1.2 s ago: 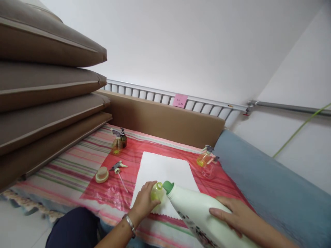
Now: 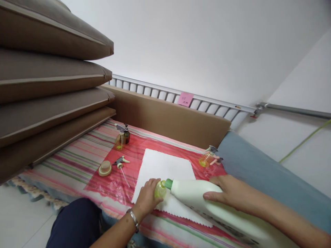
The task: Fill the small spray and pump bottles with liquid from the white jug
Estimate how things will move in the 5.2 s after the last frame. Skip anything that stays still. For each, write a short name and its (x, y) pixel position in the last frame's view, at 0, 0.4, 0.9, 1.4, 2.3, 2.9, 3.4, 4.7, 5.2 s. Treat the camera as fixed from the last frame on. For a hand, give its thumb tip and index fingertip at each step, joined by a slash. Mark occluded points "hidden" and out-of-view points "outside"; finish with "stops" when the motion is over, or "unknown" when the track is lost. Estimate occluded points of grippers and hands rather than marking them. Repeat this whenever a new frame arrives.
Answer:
large white jug with green spout: (220, 212) (220, 212) (220, 212) (221, 213) (221, 212) (220, 212) (217, 218) (190, 182) (190, 175)
round yellow-green spray bottle: (160, 191) (160, 191) (160, 192) (160, 191) (160, 192) (160, 191) (159, 190) (149, 193) (151, 195)
left hand: (161, 199)/(161, 180) (161, 200)/(161, 180) (161, 199)/(161, 180) (161, 200)/(161, 180) (161, 200)/(161, 180) (161, 200)/(161, 180) (159, 200)/(159, 179) (150, 202)/(147, 181) (154, 208)/(150, 183)
right hand: (206, 194)/(211, 195) (206, 194)/(210, 194) (205, 193)/(210, 193) (205, 193)/(211, 194) (204, 193)/(210, 193) (204, 192)/(209, 192) (206, 195)/(214, 197) (199, 190)/(198, 197) (135, 169)/(137, 170)

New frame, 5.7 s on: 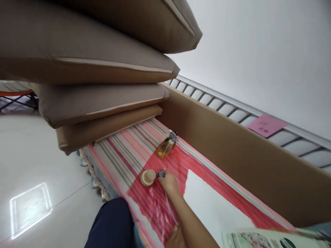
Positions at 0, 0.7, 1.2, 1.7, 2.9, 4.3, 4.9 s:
round yellow-green spray bottle: outside (199, 246) (198, 244) (198, 246) (199, 246) outside outside
grey and pale green trigger spray head: (162, 174) outside outside outside (237, 244) (230, 247) (226, 245)
right hand: (159, 171)/(161, 172) outside outside outside outside/(229, 243) outside outside/(221, 242)

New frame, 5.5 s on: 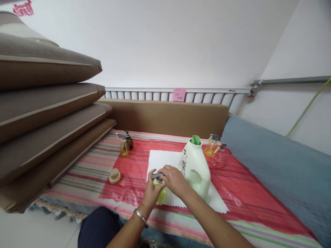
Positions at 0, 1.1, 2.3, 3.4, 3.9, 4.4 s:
left hand: (163, 182)/(160, 173) (164, 183)/(163, 176) (165, 181)/(163, 173) (165, 185)/(163, 181) (164, 184)/(164, 181) (163, 182)/(161, 177)

